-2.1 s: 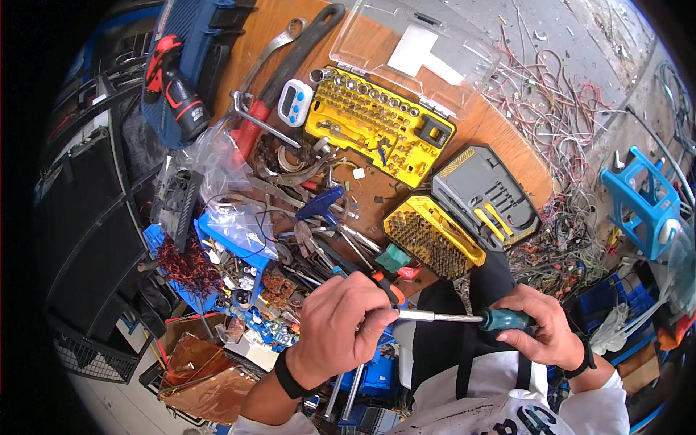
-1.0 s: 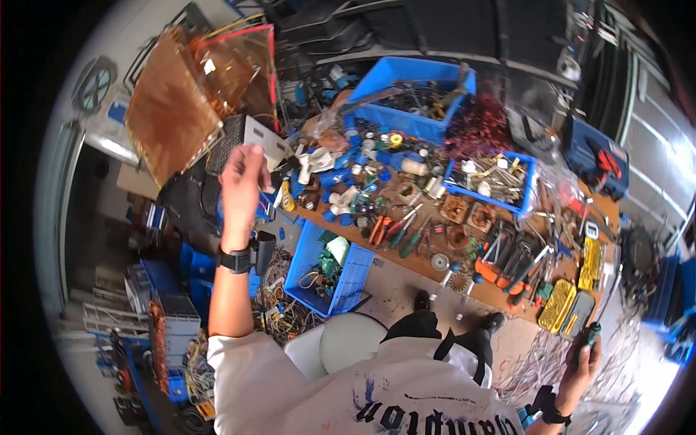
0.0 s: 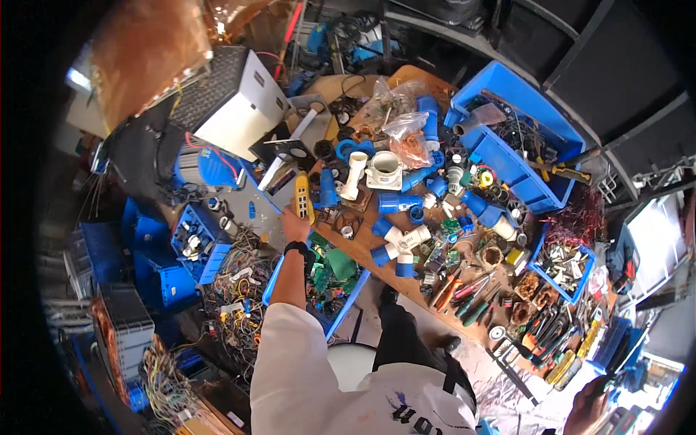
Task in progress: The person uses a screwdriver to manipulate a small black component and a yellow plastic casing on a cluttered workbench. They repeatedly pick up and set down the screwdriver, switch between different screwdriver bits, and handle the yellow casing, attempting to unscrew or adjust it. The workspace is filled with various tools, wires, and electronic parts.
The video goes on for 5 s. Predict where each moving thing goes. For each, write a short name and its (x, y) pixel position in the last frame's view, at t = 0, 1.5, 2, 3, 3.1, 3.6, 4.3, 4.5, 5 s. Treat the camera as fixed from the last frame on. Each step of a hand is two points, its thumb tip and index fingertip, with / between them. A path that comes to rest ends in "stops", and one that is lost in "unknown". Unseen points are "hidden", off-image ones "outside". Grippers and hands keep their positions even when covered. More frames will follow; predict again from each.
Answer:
green-handled screwdriver: (611, 375) (582, 396) (571, 423) outside outside outside (590, 430) (587, 430) (584, 431)
yellow plastic power strip: (303, 198) (561, 320) (578, 337) (582, 334) (582, 336) (579, 330) (574, 316) (581, 328) (585, 342)
left hand: (307, 215)/(291, 209) (505, 362)/(546, 309) (527, 387)/(559, 322) (524, 388)/(560, 319) (526, 390)/(560, 322) (530, 379)/(555, 312) (524, 368)/(550, 298) (529, 378)/(557, 310) (524, 395)/(558, 326)
right hand: (597, 393)/(599, 378) (573, 427)/(591, 408) outside outside outside unknown

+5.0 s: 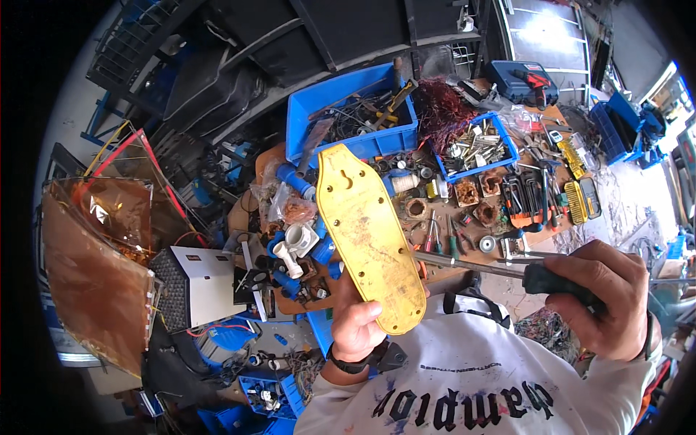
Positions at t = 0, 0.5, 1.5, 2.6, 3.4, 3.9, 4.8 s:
green-handled screwdriver: (522, 276) (521, 285) (496, 286) (517, 264) (500, 272) (486, 244) (462, 259)
yellow plastic power strip: (370, 239) (372, 245) (364, 247) (373, 259) (363, 260) (357, 260) (290, 306)
left hand: (372, 308)/(381, 239) (376, 316)/(379, 243) (367, 312)/(375, 246) (379, 326)/(387, 253) (383, 322)/(373, 265) (358, 311)/(367, 256) (307, 304)/(287, 316)
right hand: (552, 305)/(559, 261) (549, 311)/(557, 271) (549, 308)/(536, 291) (555, 305)/(563, 263) (535, 312)/(543, 266) (522, 273)/(515, 244) (470, 273)/(470, 261)

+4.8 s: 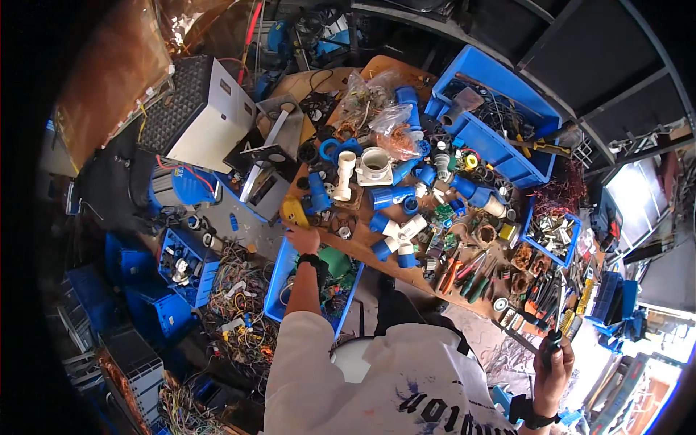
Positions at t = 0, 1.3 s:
green-handled screwdriver: (556, 334) (560, 368)
yellow plastic power strip: (295, 215) (504, 305)
left hand: (312, 226)/(281, 221) (567, 340)/(576, 332)
right hand: (560, 350)/(555, 338) (546, 384)/(545, 367)

